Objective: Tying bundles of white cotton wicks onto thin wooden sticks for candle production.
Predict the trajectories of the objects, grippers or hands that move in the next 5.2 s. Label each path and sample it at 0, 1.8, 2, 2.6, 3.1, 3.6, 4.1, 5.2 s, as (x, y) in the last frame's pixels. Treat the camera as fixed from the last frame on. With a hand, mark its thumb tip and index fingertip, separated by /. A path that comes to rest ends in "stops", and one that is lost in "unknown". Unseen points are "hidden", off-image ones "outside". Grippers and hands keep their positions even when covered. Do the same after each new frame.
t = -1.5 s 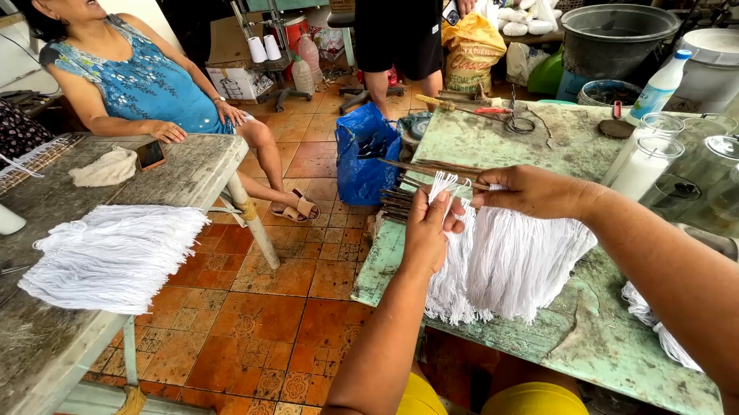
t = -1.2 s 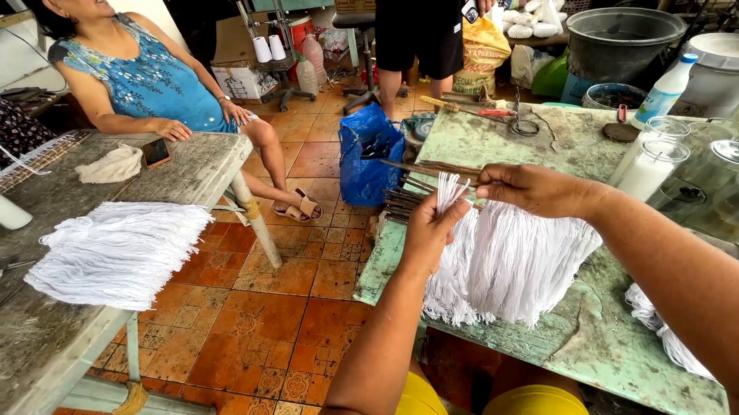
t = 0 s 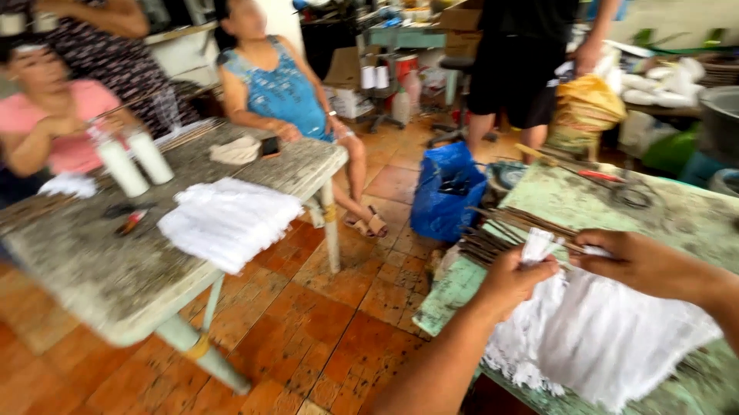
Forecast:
stick draped with a large bunch of white wicks: (618, 323) (580, 309) (581, 317) (571, 330) (604, 326) (624, 330) (639, 330) (649, 337)
small bundle of white wicks: (535, 256) (520, 252) (543, 254) (544, 260) (541, 273) (558, 279) (574, 278) (573, 280)
left hand: (556, 264)/(552, 263) (523, 220)/(537, 231) (563, 245)/(573, 256) (561, 255)/(564, 264) (556, 272)/(558, 267) (563, 261)/(563, 257) (571, 261)/(575, 260) (587, 261)/(590, 266)
right hand: (572, 262)/(571, 260) (634, 321)/(636, 276) (600, 308)/(596, 264) (567, 287)/(553, 247) (569, 269)/(569, 267) (586, 263)/(610, 279) (601, 263)/(600, 259) (616, 268)/(607, 259)

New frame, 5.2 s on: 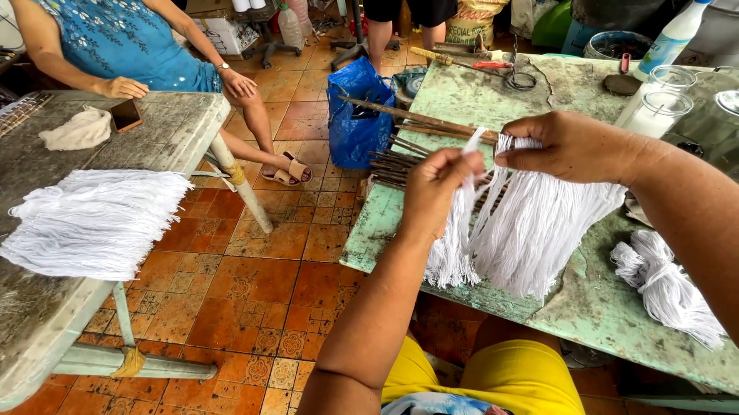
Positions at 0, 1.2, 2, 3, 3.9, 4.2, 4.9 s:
small bundle of white wicks: (465, 184) (453, 175) (455, 171) (459, 160) (460, 162) (460, 161) (467, 162)
left hand: (475, 161)/(479, 165) (471, 160)/(474, 164) (454, 157)/(456, 164) (472, 160)/(474, 161) (489, 171)/(480, 170) (479, 164)/(479, 165) (490, 169)/(487, 161)
right hand: (501, 160)/(495, 152) (497, 163)/(502, 164) (497, 161)/(505, 163) (497, 158)/(495, 154) (494, 159)/(502, 165) (495, 157)/(493, 158) (492, 150)/(492, 159)

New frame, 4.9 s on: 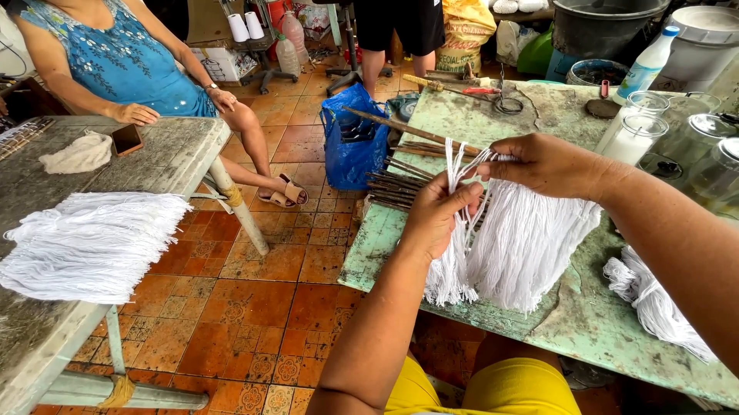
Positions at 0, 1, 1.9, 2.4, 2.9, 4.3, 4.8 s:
small bundle of white wicks: (457, 182) (448, 180) (448, 179) (445, 185) (438, 185) (444, 180) (445, 182)
left hand: (478, 189)/(475, 181) (471, 188)/(472, 184) (465, 175)/(478, 181) (488, 192)/(483, 196) (464, 190)/(467, 186) (451, 177)/(461, 181) (477, 193)/(479, 192)
right hand: (480, 171)/(480, 179) (482, 175)/(489, 182) (482, 169)/(487, 177) (481, 167)/(482, 170) (485, 183)/(489, 182) (493, 182)/(497, 183) (492, 184)/(497, 182)

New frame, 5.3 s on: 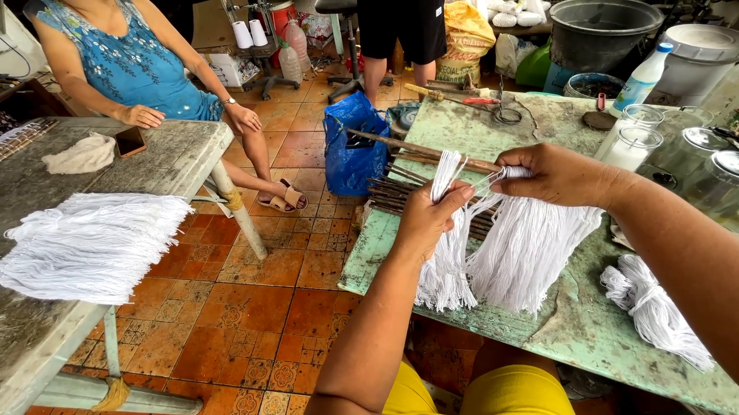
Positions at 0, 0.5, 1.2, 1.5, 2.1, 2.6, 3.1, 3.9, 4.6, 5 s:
stick draped with a large bunch of white wicks: (528, 242) (530, 243) (535, 270) (513, 291) (527, 269) (499, 293) (503, 286) (502, 262) (496, 274) (489, 278)
small bundle of white wicks: (445, 187) (444, 185) (428, 218) (433, 233) (446, 215) (453, 236) (427, 224) (459, 220) (447, 217) (439, 225)
thin light-brown wooden stick: hidden hidden (484, 168) (484, 168) (484, 168) (484, 168) (484, 168) (481, 163) (395, 53) (353, 164)
left hand: (469, 191)/(468, 192) (458, 184)/(459, 180) (376, 228)/(378, 216) (415, 189)/(430, 200) (448, 183)/(457, 205) (459, 213)/(464, 223) (402, 231)/(407, 229) (468, 176)/(471, 171) (383, 74)/(385, 67) (326, 160)/(328, 159)
right hand: (494, 191)/(498, 187) (491, 186)/(483, 188) (487, 215)/(486, 214) (479, 238)/(483, 235) (485, 204)/(487, 206) (475, 245)/(479, 240) (487, 218)/(468, 204) (483, 223)/(458, 209) (489, 213)/(466, 209) (483, 212)/(464, 213)

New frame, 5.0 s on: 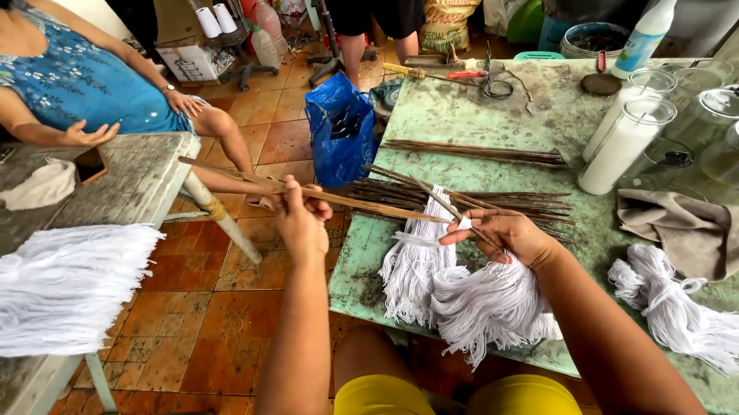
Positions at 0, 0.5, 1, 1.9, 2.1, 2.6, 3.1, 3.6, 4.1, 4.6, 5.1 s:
small bundle of white wicks: (427, 241) (432, 241) (431, 244) (432, 242) (434, 242) (432, 241) (432, 241) (433, 240) (436, 236) (435, 236) (443, 236)
thin light-brown wooden stick: (314, 193) (325, 194) (320, 191) (333, 180) (336, 188) (338, 190) (335, 195) (351, 202) (348, 203) (370, 211) (469, 225)
left hand: (289, 181)/(292, 179) (301, 181)/(301, 178) (301, 183)/(301, 176) (320, 171)/(322, 162) (325, 181)/(329, 172) (323, 181)/(326, 176) (317, 184)/(318, 177) (316, 188)/(318, 185) (318, 192)/(320, 188) (325, 196)/(329, 194) (423, 220)/(421, 228)
right hand: (477, 222)/(455, 225) (484, 216)/(452, 224) (491, 209)/(446, 225) (493, 207)/(439, 227) (498, 205)/(442, 225) (489, 208)/(443, 220) (467, 232)/(447, 226) (483, 231)/(447, 220) (466, 249)/(453, 215) (469, 231)/(452, 213) (472, 215)/(447, 214)

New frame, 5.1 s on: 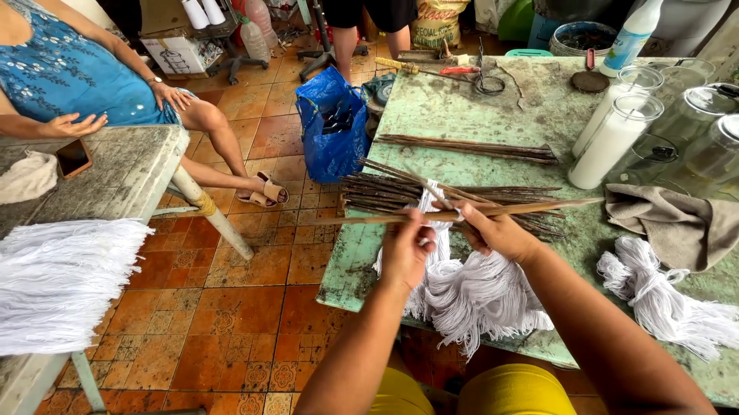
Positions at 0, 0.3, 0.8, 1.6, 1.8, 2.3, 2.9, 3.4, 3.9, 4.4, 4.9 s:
stick draped with a large bunch of white wicks: (482, 293) (487, 291) (484, 293) (502, 305) (510, 305) (502, 310) (487, 260) (464, 251) (442, 263) (458, 269) (480, 279)
small bundle of white wicks: (436, 226) (437, 221) (433, 215) (437, 214) (449, 213) (451, 221) hidden hidden hidden hidden hidden
thin light-brown wooden stick: (462, 214) (472, 212) (462, 175) (452, 188) (458, 192) (465, 198) hidden hidden hidden hidden hidden
left hand: (417, 211)/(415, 218) (431, 234)/(411, 225) (416, 225)/(416, 216) (426, 185)/(431, 185) (432, 184)/(448, 179) (422, 283)/(423, 265) (416, 206)/(424, 204) (368, 186)/(405, 175) (376, 186)/(411, 166) (428, 199)/(449, 176) (459, 238)/(454, 225)
right hand: (464, 205)/(440, 204) (469, 196)/(440, 198) (457, 221)/(444, 221) (431, 307)/(447, 315) (426, 304)/(445, 311) (426, 279)/(436, 274) (540, 238)/(520, 203) (478, 227)/(475, 196) (472, 260)/(474, 187) (452, 231)/(459, 209) (472, 227)/(458, 207)

